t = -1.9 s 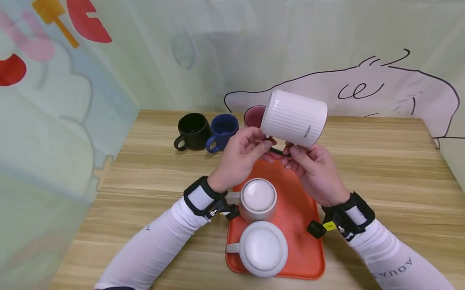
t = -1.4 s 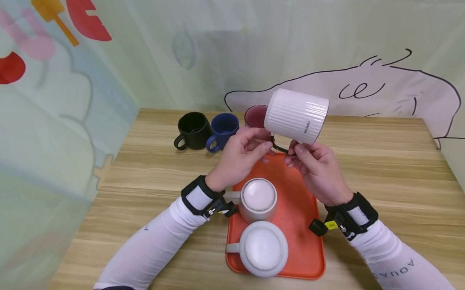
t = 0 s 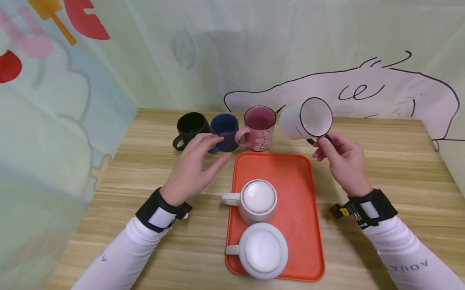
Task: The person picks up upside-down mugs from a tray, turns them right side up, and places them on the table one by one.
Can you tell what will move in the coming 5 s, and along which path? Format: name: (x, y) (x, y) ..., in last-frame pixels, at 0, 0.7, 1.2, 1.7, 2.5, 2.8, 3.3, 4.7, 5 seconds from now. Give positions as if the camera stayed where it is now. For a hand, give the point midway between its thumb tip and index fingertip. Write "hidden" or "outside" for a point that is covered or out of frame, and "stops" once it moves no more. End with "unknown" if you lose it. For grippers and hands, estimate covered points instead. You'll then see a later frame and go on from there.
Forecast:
white mug with black rim and handle: (305, 120) (298, 126) (295, 129) stops
left hand: (218, 150) (204, 161) (201, 170) (197, 178) (199, 179) (200, 179) (204, 180) (227, 191) (230, 195)
right hand: (307, 141) (302, 139) (299, 141) (297, 142) (298, 142) (299, 142) (310, 140) (316, 184) (317, 191)

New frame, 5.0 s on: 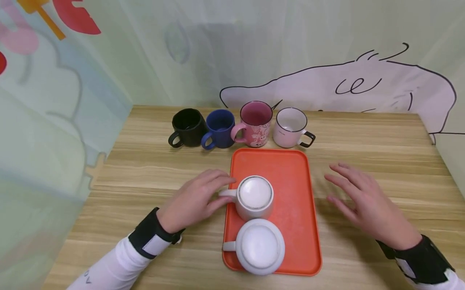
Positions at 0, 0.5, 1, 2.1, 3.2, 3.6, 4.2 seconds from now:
tall ribbed white mug: (254, 197) (255, 198) (255, 196) (270, 151) (284, 138) (283, 138) (302, 134)
left hand: (227, 192) (228, 197) (228, 195) (233, 159) (249, 153) stops
right hand: (314, 187) (318, 194) (314, 195) (289, 178) (265, 160) (270, 165) (290, 162)

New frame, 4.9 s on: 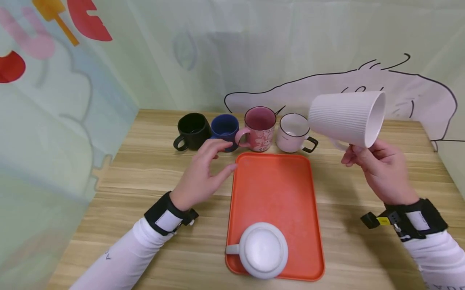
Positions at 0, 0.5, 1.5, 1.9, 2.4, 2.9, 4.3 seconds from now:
tall ribbed white mug: (347, 118) (356, 115) (344, 125) (337, 128) (333, 132) stops
left hand: (226, 156) (207, 161) (201, 174) (200, 177) (199, 179) (199, 180) (207, 185)
right hand: (340, 147) (353, 143) (347, 141) (340, 144) (337, 145) (337, 145) (358, 141)

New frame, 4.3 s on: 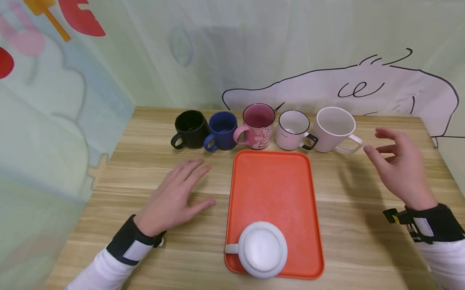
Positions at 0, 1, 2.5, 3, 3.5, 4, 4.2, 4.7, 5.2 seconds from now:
smooth white mug: (262, 249) (262, 249) (263, 245) (261, 218) (264, 178) (271, 153) (275, 151) (280, 151) (280, 151)
left hand: (205, 184) (222, 232) (232, 242) (229, 220) (231, 188) (242, 169) (249, 168) (257, 166) (261, 168)
right hand: (359, 139) (323, 186) (305, 215) (304, 212) (297, 196) (277, 183) (270, 180) (270, 173) (274, 174)

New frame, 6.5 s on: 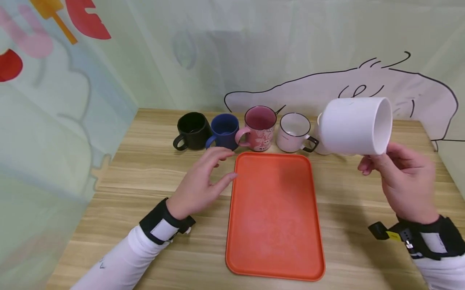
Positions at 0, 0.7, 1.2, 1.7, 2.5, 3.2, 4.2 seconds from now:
smooth white mug: (355, 126) (401, 111) (401, 117) (390, 126) (375, 137) (371, 139) (371, 139)
left hand: (227, 165) (205, 165) (196, 169) (194, 174) (194, 179) stops
right hand: (358, 149) (398, 135) (404, 132) (393, 138) (379, 145) (374, 147) (378, 145)

